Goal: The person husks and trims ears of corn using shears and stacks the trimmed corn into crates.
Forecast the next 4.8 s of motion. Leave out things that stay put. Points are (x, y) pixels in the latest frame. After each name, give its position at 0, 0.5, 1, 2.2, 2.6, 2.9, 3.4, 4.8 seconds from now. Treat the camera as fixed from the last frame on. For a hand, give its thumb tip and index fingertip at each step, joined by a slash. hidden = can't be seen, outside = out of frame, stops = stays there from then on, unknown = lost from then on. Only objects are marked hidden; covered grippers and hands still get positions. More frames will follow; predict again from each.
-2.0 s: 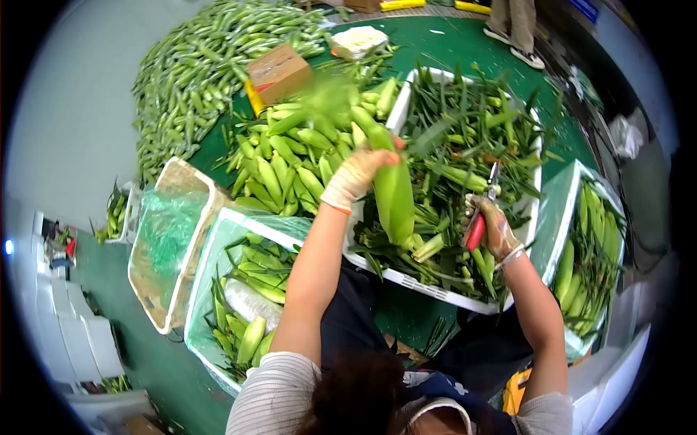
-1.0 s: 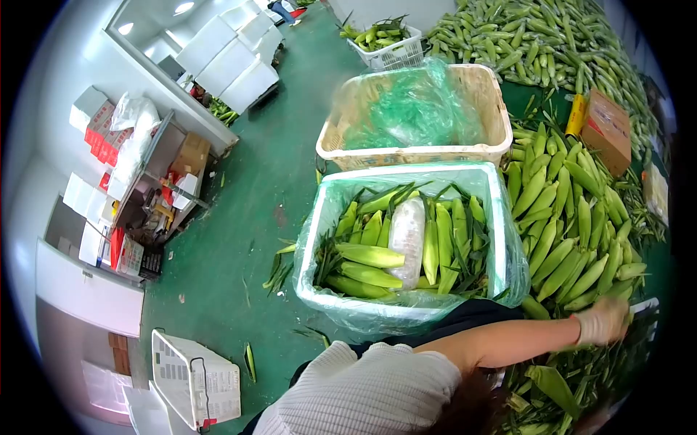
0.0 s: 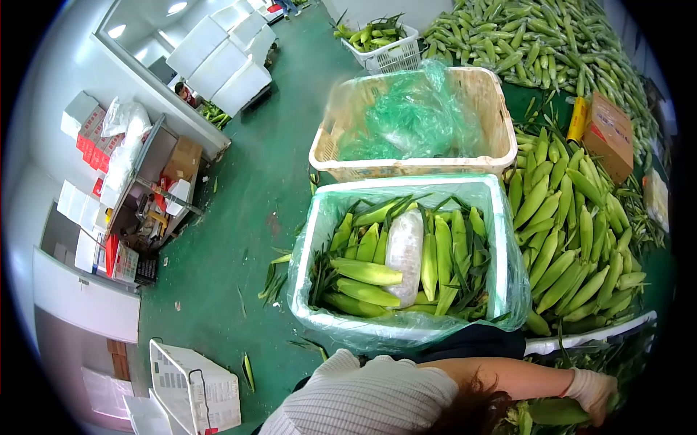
red-handled shears: hidden hidden outside (508, 428) outside hidden outside outside
ear of corn in green husk: (566, 411) (614, 382) hidden hidden hidden hidden hidden hidden
ear of corn in green husk: (366, 272) (366, 272) (366, 272) (465, 240) (598, 401) (574, 426) (568, 415) (568, 422)

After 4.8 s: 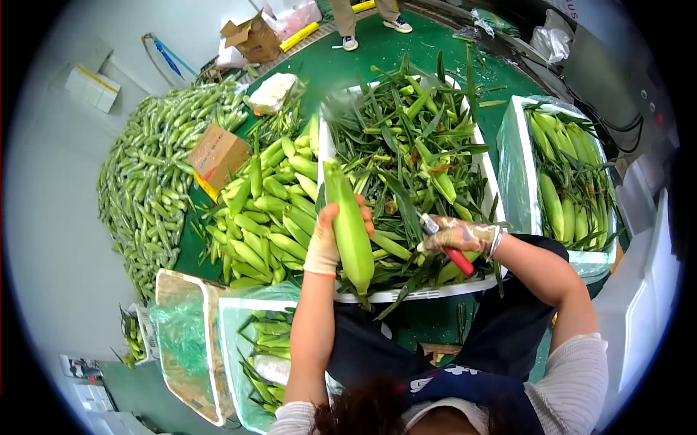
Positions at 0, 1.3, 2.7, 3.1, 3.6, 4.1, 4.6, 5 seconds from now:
red-handled shears: (444, 241) (428, 235) hidden hidden hidden (449, 268) (464, 271) (460, 268)
frozen plastic bottle: (273, 370) (273, 370) (273, 370) (273, 370) (273, 370) (276, 373) (279, 377) (219, 385)
left hand: (335, 206)/(365, 203) (249, 186)/(262, 185) (255, 362)/(261, 372) (256, 369)/(259, 374) (296, 369)/(302, 377) (293, 335)/(292, 334) (290, 387)/(294, 386) (157, 394)/(162, 395)
right hand: (419, 246)/(421, 237) (416, 228)/(418, 233) (452, 242)/(466, 255) (449, 249)/(459, 261) (437, 263)/(445, 265) (433, 279)/(457, 253) (444, 271)/(453, 249) (441, 266)/(442, 249)

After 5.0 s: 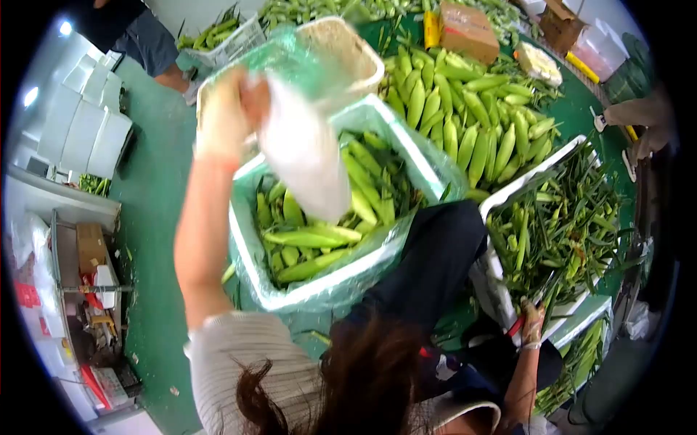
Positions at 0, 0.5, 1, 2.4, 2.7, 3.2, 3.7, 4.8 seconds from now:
red-handled shears: (525, 315) (523, 319) (527, 312) (565, 290) (556, 280) (573, 285) (574, 289) (546, 282)
frozen plastic bottle: (302, 147) (295, 69) (313, 91) stops
ear of corn in green husk: hidden hidden (382, 151) (560, 210) (548, 193) (558, 235) (570, 246) hidden
left hand: (245, 74)/(250, 82) (314, 116)/(319, 109) (379, 182)/(374, 147) (572, 188)/(563, 188) (555, 185)/(567, 183) (564, 252)/(563, 226) (589, 227)/(576, 249) (363, 148)/(358, 149)
right hand: (525, 301)/(531, 293) (522, 305)/(531, 300) (513, 308)/(541, 285) (571, 273)/(573, 267) (550, 283)/(558, 280) (567, 281)/(568, 278) (573, 283)/(574, 261) (551, 267)/(542, 267)

